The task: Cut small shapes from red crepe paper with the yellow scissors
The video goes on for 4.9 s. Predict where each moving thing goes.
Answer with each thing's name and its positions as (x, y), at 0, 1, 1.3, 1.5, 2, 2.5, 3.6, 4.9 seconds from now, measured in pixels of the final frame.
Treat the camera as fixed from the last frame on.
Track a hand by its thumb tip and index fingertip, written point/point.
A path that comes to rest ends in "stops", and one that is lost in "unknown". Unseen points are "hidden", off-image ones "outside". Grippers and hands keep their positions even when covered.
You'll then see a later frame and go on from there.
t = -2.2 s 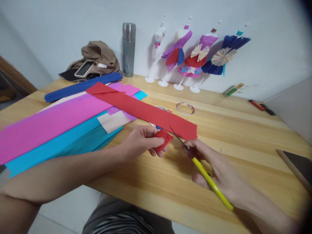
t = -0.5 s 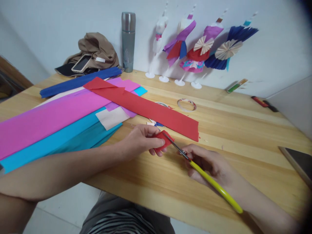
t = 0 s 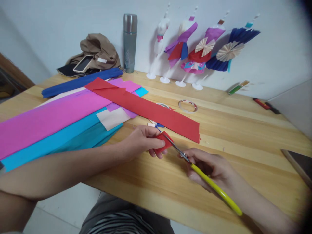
yellow and red handled scissors: (193, 166) (191, 166) (192, 167) (192, 169) (190, 169) (190, 170) (191, 142) hidden
small red crepe paper piece: (164, 141) (163, 142) (163, 142) (164, 143) (165, 146) (165, 146) (168, 142) (167, 147)
left hand: (168, 145)/(167, 148) (167, 140)/(163, 148) (166, 140)/(164, 148) (167, 141)/(162, 151) (168, 145)/(163, 153) (167, 146)/(161, 154) (169, 138)/(168, 147) (172, 149)/(162, 151)
right hand: (181, 172)/(178, 164) (180, 170)/(178, 163) (179, 171)/(179, 164) (181, 173)/(179, 166) (178, 172)/(178, 167) (177, 173)/(178, 167) (169, 147)/(178, 136) unknown

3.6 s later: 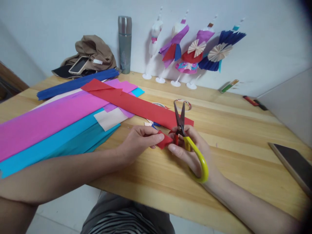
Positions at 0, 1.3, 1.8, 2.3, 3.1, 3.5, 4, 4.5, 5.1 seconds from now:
yellow and red handled scissors: (185, 139) hidden (178, 140) (185, 139) (187, 147) (191, 141) (183, 144) (191, 152) (184, 154)
small red crepe paper piece: (164, 140) (163, 145) (163, 146) (163, 133) (157, 123) (167, 137) (165, 143) (157, 131) (158, 133)
left hand: (165, 136)/(164, 144) (167, 146)/(158, 149) (166, 148)/(157, 149) (164, 136)/(158, 140) (159, 124)/(154, 129) (170, 141)/(164, 147) (168, 146)/(160, 148) (162, 129)/(157, 134) (163, 132)/(159, 136)

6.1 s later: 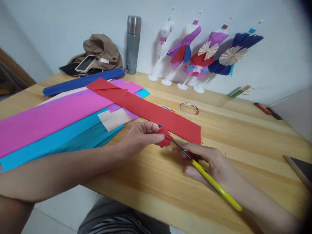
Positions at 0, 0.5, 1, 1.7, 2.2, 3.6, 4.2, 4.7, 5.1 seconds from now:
yellow and red handled scissors: (193, 161) (192, 161) (191, 160) (192, 164) (192, 165) (192, 165) (192, 166) (190, 166) (188, 166)
small red crepe paper piece: (164, 137) (163, 138) (163, 139) (166, 138) (167, 139) (165, 140) (164, 140) (165, 140) (166, 145)
left hand: (170, 137)/(165, 140) (169, 139)/(166, 142) (168, 139)/(165, 142) (171, 138)/(166, 140) (172, 140)/(167, 141) (171, 140)/(167, 142) (170, 141)/(166, 142) (170, 141)/(167, 143) (171, 147)/(169, 148)

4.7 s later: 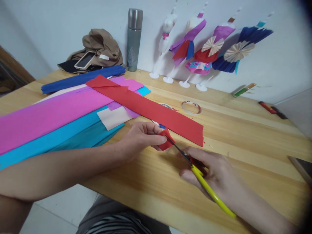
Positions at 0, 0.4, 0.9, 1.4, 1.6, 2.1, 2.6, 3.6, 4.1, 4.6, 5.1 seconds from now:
yellow and red handled scissors: (193, 167) (190, 167) (189, 167) (189, 167) (192, 164) (180, 170) (160, 167) stops
small red crepe paper piece: (166, 140) (167, 145) (167, 145) (167, 145) (165, 144) (157, 127) (158, 125) (161, 130) (165, 134) (167, 130) (164, 136)
red crepe paper scraps: hidden hidden hidden hidden hidden (165, 139) (165, 139) (197, 118) stops
left hand: (171, 141)/(168, 142) (172, 147)/(170, 147) (172, 147)/(169, 149) (173, 147)/(169, 149) (171, 142)/(166, 145) (162, 124)/(153, 124) (162, 122)/(154, 123) (166, 128)/(159, 129) (167, 134)/(161, 135) (174, 134)/(163, 139) (167, 140)/(157, 145)
right hand: (175, 168)/(182, 167) (172, 166)/(178, 163) (171, 168)/(173, 161) (172, 167)/(169, 155) (174, 164)/(177, 160) (178, 168)/(170, 154) (172, 150)/(168, 148) (202, 117)/(200, 118) (161, 138)/(166, 140) (168, 132)/(173, 138) (165, 135)/(171, 141)

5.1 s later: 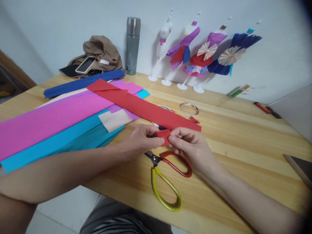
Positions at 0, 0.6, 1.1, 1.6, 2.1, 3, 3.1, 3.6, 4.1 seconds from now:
yellow and red handled scissors: (160, 167) (160, 167) (160, 167) (160, 167) (160, 167) (200, 112) (198, 113) (199, 75) (243, 56)
small red crepe paper piece: (164, 137) (166, 141) (166, 138) (166, 136) (161, 133) (144, 115) (148, 114) (176, 87) (205, 73)
left hand: (167, 141)/(158, 146) (170, 148)/(156, 149) (171, 144)/(161, 151) (166, 137)/(159, 143) (167, 137)/(160, 139) (152, 114)/(146, 117) (156, 116)/(148, 119) (174, 97)/(176, 91) (212, 79)/(201, 86)
right hand: (165, 136)/(170, 142) (163, 141)/(168, 142) (165, 138)/(171, 142) (166, 137)/(172, 141) (165, 140)/(170, 145) (198, 123)/(189, 108) (189, 117)/(182, 104) (177, 83)/(187, 75) (212, 67)/(225, 62)

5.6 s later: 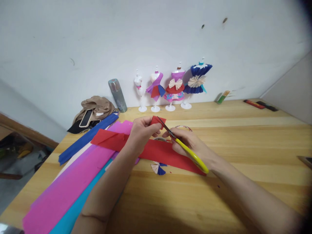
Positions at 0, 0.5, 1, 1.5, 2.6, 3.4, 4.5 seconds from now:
small red crepe paper piece: (158, 122) (157, 122) (155, 122) (153, 121) (151, 121) (152, 120) (154, 119)
left hand: (162, 126)/(162, 127) (161, 125)/(161, 127) (160, 125)/(159, 128) (157, 124)/(157, 127) (155, 124)/(155, 127) (158, 122)/(156, 126) (158, 120)/(156, 125)
right hand: (167, 147)/(164, 143) (168, 147)/(164, 143) (167, 146)/(162, 143) (165, 146)/(158, 139) (163, 146)/(158, 141) (163, 144)/(160, 142) (167, 142)/(163, 137)

